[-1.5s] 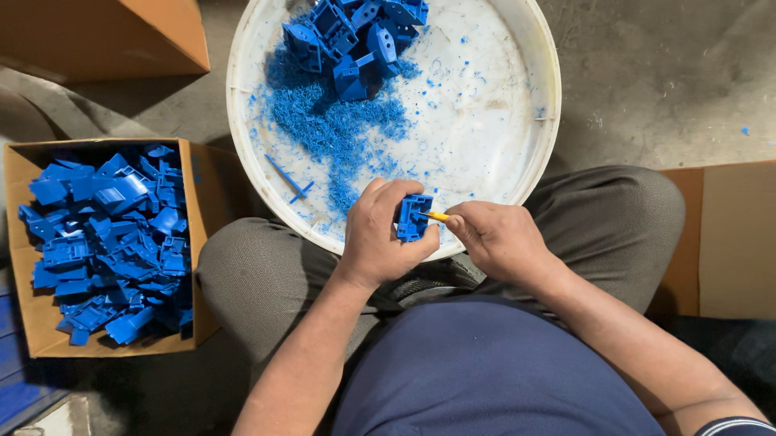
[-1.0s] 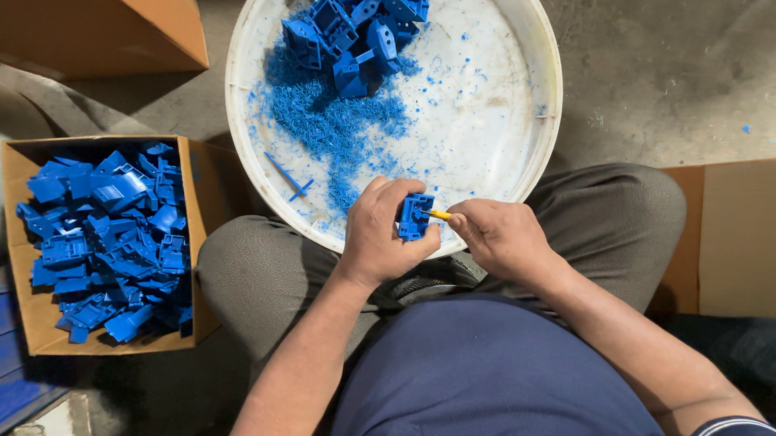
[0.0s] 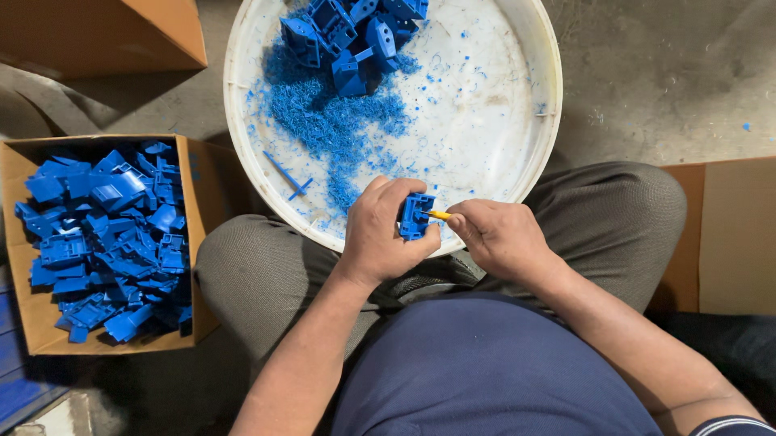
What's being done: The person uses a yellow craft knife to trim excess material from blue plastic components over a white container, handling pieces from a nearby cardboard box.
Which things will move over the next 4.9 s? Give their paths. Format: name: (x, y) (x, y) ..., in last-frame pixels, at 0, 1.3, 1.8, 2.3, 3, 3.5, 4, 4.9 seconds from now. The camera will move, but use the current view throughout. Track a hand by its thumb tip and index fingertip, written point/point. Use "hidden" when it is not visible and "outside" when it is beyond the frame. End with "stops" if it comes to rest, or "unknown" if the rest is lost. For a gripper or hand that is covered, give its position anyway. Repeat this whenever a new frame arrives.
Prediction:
yellow craft knife: (443, 216) (443, 214) (442, 215) (440, 214) (438, 209) (433, 212) (435, 200) (441, 203)
left hand: (433, 222)/(421, 191) (439, 226)/(419, 193) (434, 224)/(423, 195) (436, 226)/(420, 195) (452, 223)/(417, 193) (454, 223)/(422, 193) (448, 213)/(417, 186) (453, 217)/(417, 188)
right hand: (448, 217)/(452, 219) (448, 215)/(441, 210) (447, 217)/(448, 214) (445, 220)/(440, 205) (450, 216)/(444, 215) (447, 221)/(442, 217) (442, 212)/(436, 210) (449, 214)/(439, 193)

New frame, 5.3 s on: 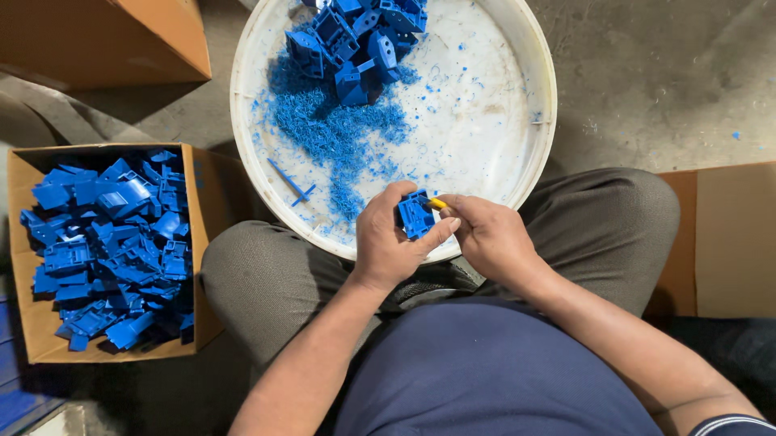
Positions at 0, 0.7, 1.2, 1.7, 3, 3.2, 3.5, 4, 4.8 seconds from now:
yellow craft knife: (439, 203) (445, 218) (443, 219) (441, 228) (446, 235) (447, 237) (444, 238) (446, 221) (445, 231)
blue plastic housing with tab: (415, 214) (418, 220) (418, 220) (421, 225) (424, 229) (423, 230) (423, 230) (417, 216) (423, 223)
left hand: (456, 225)/(417, 192) (456, 239)/(423, 201) (456, 239)/(424, 204) (441, 241)/(433, 206) (443, 257)/(440, 215) (443, 258)/(441, 217) (445, 254)/(441, 218) (447, 240)/(436, 202) (445, 245)/(439, 205)
right hand: (453, 215)/(441, 196) (457, 226)/(446, 208) (457, 227)/(446, 209) (448, 234)/(445, 227) (451, 245)/(450, 225) (453, 247)/(452, 227) (453, 246)/(451, 226) (452, 230)/(448, 216) (451, 234)/(449, 226)

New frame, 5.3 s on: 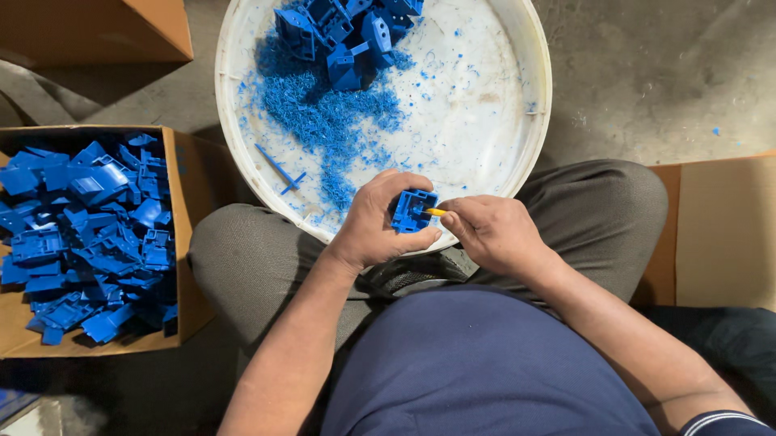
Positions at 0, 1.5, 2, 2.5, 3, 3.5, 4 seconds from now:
yellow craft knife: (438, 212) (444, 189) (448, 172) (454, 152) (461, 128) (414, 178) (418, 190)
blue plastic housing with tab: (413, 211) (394, 206) (400, 186) (407, 164) (415, 139) (365, 186) (382, 198)
left hand: (434, 233)/(430, 192) (419, 236)/(409, 183) (445, 166)/(422, 117) (442, 160)/(411, 103) (401, 121)/(403, 98) (372, 171)/(371, 160) (381, 178)/(386, 165)
right hand: (441, 217)/(442, 214) (429, 217)/(432, 201) unknown

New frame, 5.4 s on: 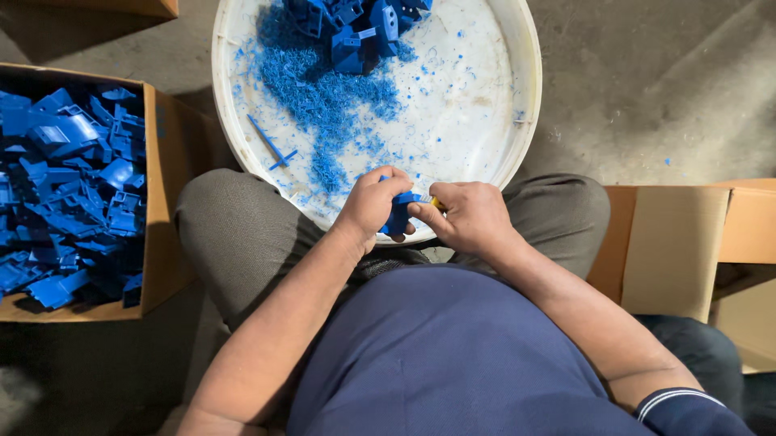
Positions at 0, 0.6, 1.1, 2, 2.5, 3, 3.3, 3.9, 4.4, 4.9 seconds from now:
yellow craft knife: (438, 203) (438, 192) (436, 202) (448, 185) (449, 189) (451, 182) (444, 178) (473, 187) (437, 164) outside
blue plastic housing with tab: (400, 212) (400, 184) (401, 185) (402, 193) (404, 195) (392, 189) (388, 194) outside hidden hidden
left hand: (407, 180)/(410, 185) (408, 166)/(395, 153) (423, 175)/(402, 155) (401, 157)/(407, 170) (404, 157)/(407, 174) (381, 148)/(397, 169) (388, 152)/(401, 167) outside (194, 113)/(186, 106) (393, 128)/(382, 110)
right hand: (411, 209)/(444, 211) (409, 215)/(440, 202) (409, 211)/(443, 214) (418, 197)/(452, 191) (418, 198)/(453, 197) (424, 196)/(443, 192) (426, 195)/(428, 181) (451, 172)/(446, 164) (431, 178)/(427, 157) (457, 13)/outside

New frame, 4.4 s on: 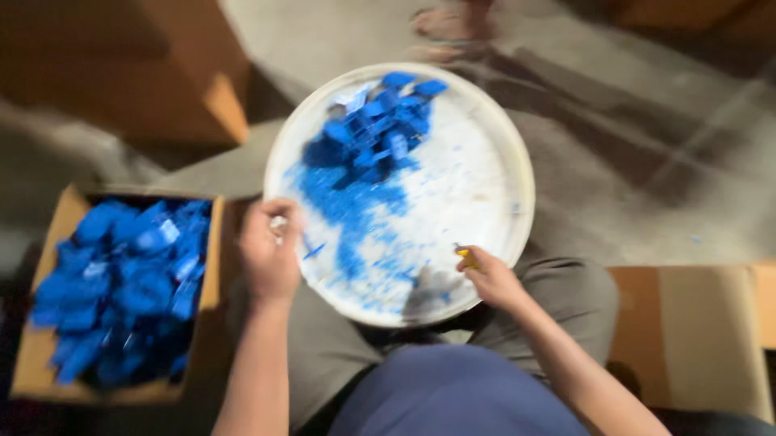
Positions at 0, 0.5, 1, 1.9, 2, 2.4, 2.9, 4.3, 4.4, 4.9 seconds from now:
yellow craft knife: (467, 257) (480, 138) (488, 108) (478, 251) (475, 253) (480, 264) (458, 263) (444, 269) stops
blue plastic housing with tab: (427, 92) (427, 92) (448, 86) (450, 233) (454, 239) (455, 244) (438, 259) (434, 264) stops
left hand: (294, 220)/(290, 215) (428, 227)/(419, 215) (428, 222)/(419, 211) (449, 265)/(423, 233) (454, 268)/(429, 232) (452, 276)/(435, 243) (426, 257)/(436, 253) (427, 251)/(425, 247) stops
right hand: (462, 269)/(458, 252) (471, 149)/(479, 140) (459, 114)/(468, 98) (458, 263)/(455, 255) (458, 265)/(456, 263) (465, 260)/(466, 263) (446, 272)/(447, 264) (422, 301)/(441, 271) stops

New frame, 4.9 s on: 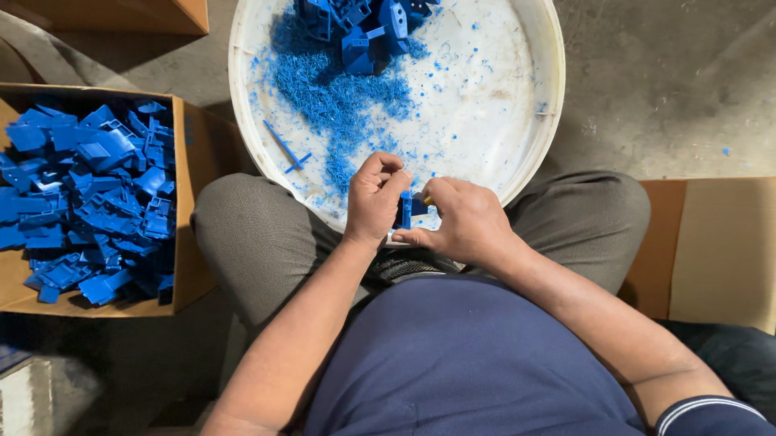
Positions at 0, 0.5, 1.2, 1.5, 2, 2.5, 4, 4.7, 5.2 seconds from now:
yellow craft knife: (428, 200) (424, 205) (423, 204) (424, 211) (425, 213) (428, 215) (443, 188) stops
blue plastic housing with tab: (409, 210) (408, 211) (409, 208) (408, 208) (409, 209) (410, 206) (419, 198) stops
left hand: (409, 174)/(405, 171) (410, 175)/(406, 173) (413, 173)/(407, 171) (412, 172)/(407, 169) (412, 172)/(405, 168) (411, 170)/(405, 168) (411, 159)/(423, 183) (415, 160)/(419, 187) (417, 160)/(416, 189)
right hand: (399, 239)/(430, 203) (398, 238)/(428, 211) (393, 239)/(429, 211) (394, 236)/(432, 218) (395, 236)/(434, 221) (398, 231)/(435, 220) (408, 230)/(447, 188) (408, 227)/(447, 190) (405, 225)/(443, 194)

